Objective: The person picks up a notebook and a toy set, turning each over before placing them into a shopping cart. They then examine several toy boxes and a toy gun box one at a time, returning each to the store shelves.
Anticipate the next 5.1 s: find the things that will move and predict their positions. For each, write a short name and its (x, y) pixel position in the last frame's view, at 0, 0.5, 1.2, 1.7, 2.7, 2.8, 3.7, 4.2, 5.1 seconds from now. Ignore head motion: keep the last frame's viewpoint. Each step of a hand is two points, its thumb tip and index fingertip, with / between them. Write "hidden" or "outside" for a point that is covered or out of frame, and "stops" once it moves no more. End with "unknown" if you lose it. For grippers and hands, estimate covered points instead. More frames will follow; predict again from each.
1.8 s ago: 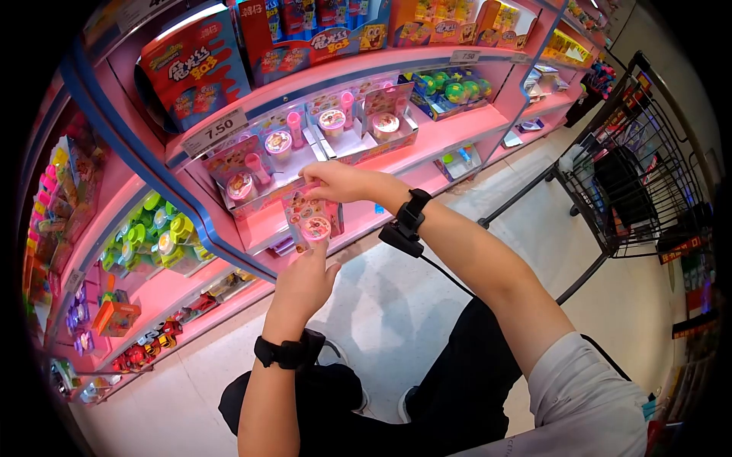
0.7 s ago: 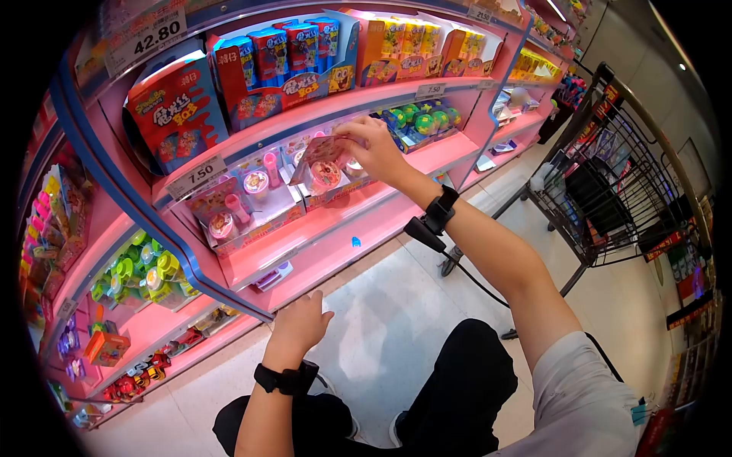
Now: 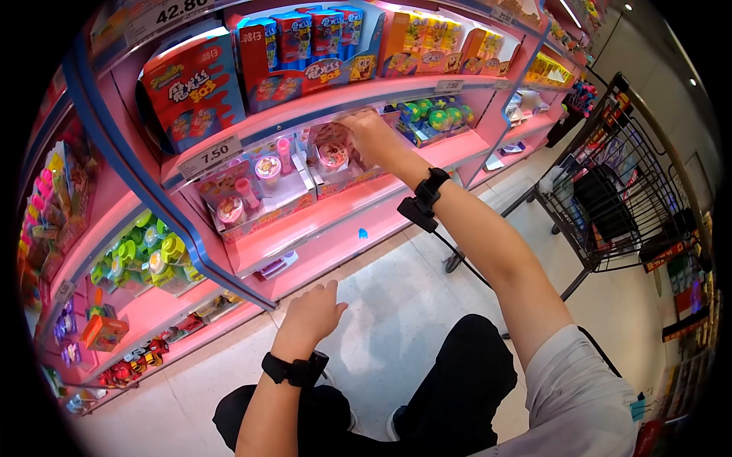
left hand: (344, 307)/(330, 293) (345, 310)/(334, 291) (342, 314)/(329, 293) (347, 311)/(334, 292) (353, 304)/(340, 289) (350, 299)/(335, 285) (354, 304)/(343, 288) (358, 301)/(351, 283) (410, 283)/(410, 274)
right hand: (350, 131)/(335, 123) (347, 134)/(332, 125) (335, 136)/(327, 131) (325, 134)/(336, 115) (256, 199)/(237, 165) (261, 195)/(249, 157) (304, 230)/(290, 206) (361, 186)/(373, 165) (361, 202)/(373, 169)

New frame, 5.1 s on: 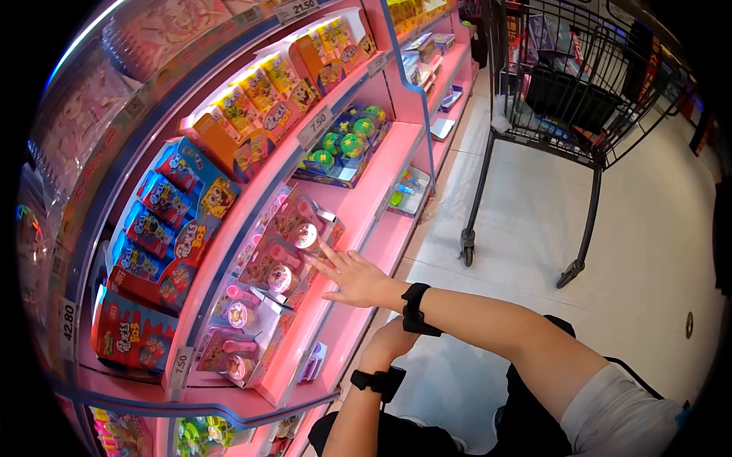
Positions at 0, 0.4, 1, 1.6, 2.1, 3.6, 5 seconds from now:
black wire shopping cart: (572, 86) (572, 86) (572, 86) (572, 86) (572, 86) (557, 73) (562, 89)
left hand: (423, 328)/(420, 316) (382, 325)/(370, 312) (357, 330)/(345, 322) (499, 438)/(489, 429) unknown
right hand: (325, 296)/(314, 258) (324, 298)/(312, 258) (325, 297)/(309, 256) (457, 436)/(455, 428) unknown

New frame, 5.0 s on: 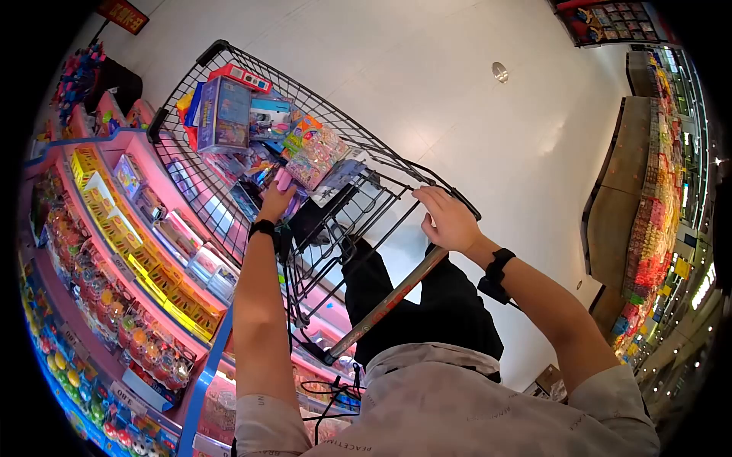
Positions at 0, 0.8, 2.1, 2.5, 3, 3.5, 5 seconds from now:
pink spiral notebook: (315, 152) (213, 162) hidden hidden (229, 161) stops
teal toy camera box: (270, 119) (270, 119) (275, 117) (274, 172) (321, 189) (334, 186) (330, 159)
orange and green spinner toy pack: hidden (318, 146) (318, 146) (318, 146) (318, 146) (316, 144) (231, 113)
left hand: (294, 187)/(276, 179) (208, 200)/(207, 196) (271, 132)/(265, 138) (267, 176)/(260, 180) (306, 167)/(291, 162) (312, 152)/(290, 159) (335, 185)/(322, 161)
right hand: (431, 215)/(418, 194) (436, 221)/(424, 202) (435, 219)/(428, 207) stops

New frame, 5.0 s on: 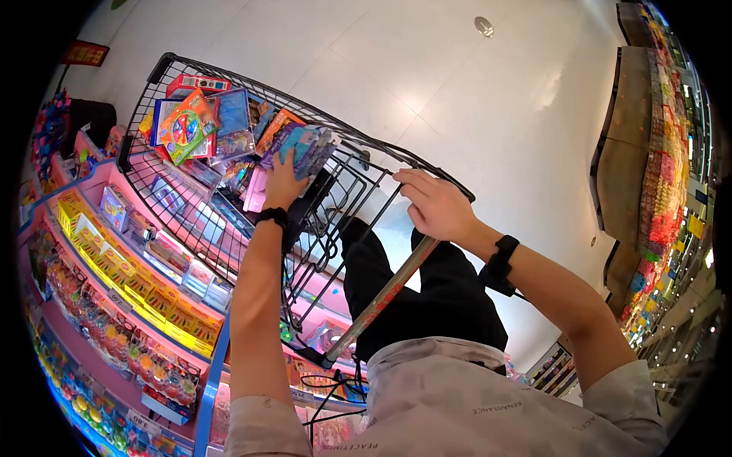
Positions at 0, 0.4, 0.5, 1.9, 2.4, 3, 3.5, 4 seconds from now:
pink spiral notebook: (200, 173) (200, 173) (200, 173) (200, 173) (200, 173) (200, 173) (200, 173) (183, 177)
small pink box: (256, 190) (256, 190) (256, 190) (266, 194) (273, 208) (270, 210) stops
black wire shopping cart: (263, 177) (264, 176) (265, 174) (252, 184) (253, 185) (255, 176) (256, 185) (249, 181)
left hand: (307, 177)/(290, 154) (253, 174)/(240, 166) (266, 177)/(252, 167) (257, 190)/(248, 194) (264, 208)/(243, 191) (295, 171)/(262, 136) (295, 191)/(283, 160) (196, 182)/(188, 194)

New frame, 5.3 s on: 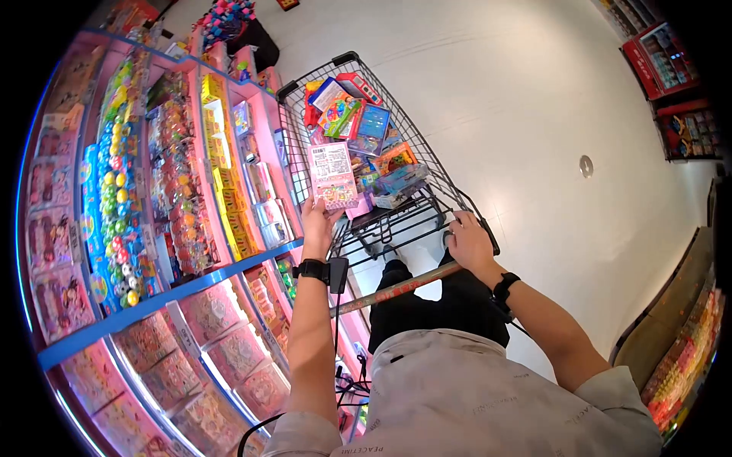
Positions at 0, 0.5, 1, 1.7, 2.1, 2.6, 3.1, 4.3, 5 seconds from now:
pink spiral notebook: (332, 175) (307, 297) (344, 366) (381, 447) outside (402, 452) (401, 420) (355, 334) (353, 357)
left hand: (321, 199)/(325, 191) (324, 320)/(313, 305) (358, 374)/(349, 363) (380, 446)/(376, 438) outside (362, 450)/(357, 441) (380, 420)/(368, 406) (349, 346)/(325, 342) (347, 357)/(345, 347)
right hand: (454, 237)/(455, 230) (443, 242)/(447, 236) (443, 233)/(445, 228) (361, 431)/(358, 423) (401, 449)/(385, 441) (397, 435)/(389, 432) (417, 394)/(402, 393) (375, 327)/(361, 321) (373, 344)/(356, 331)

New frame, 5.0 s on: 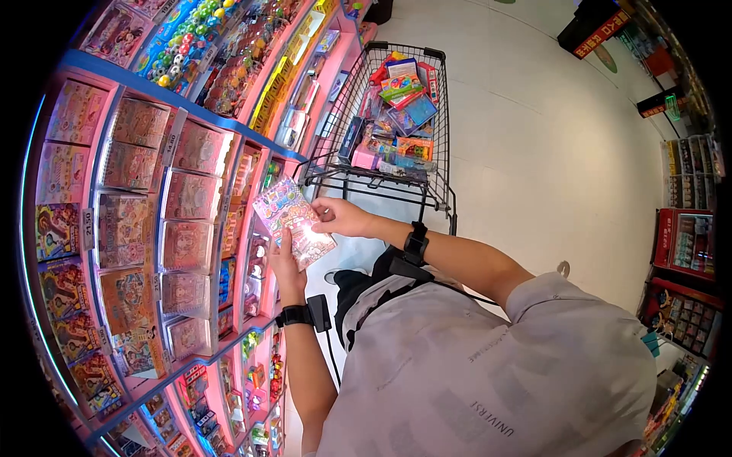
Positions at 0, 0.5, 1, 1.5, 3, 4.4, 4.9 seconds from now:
pink spiral notebook: (294, 223) (277, 227) (107, 239) (95, 274) (167, 230) (197, 111) (131, 152)
left hand: (285, 230)/(290, 223) (270, 234)/(273, 227) (113, 259)/(111, 242) (116, 286)/(113, 275) (178, 251)/(172, 237) (117, 173)/(111, 167) (116, 179)/(111, 171)
right hand: (313, 232)/(307, 215) (299, 235)/(296, 219) (132, 235)/(121, 205) (91, 276)/(69, 230) (182, 264)/(181, 225) (191, 146)/(218, 98) (132, 184)/(141, 134)

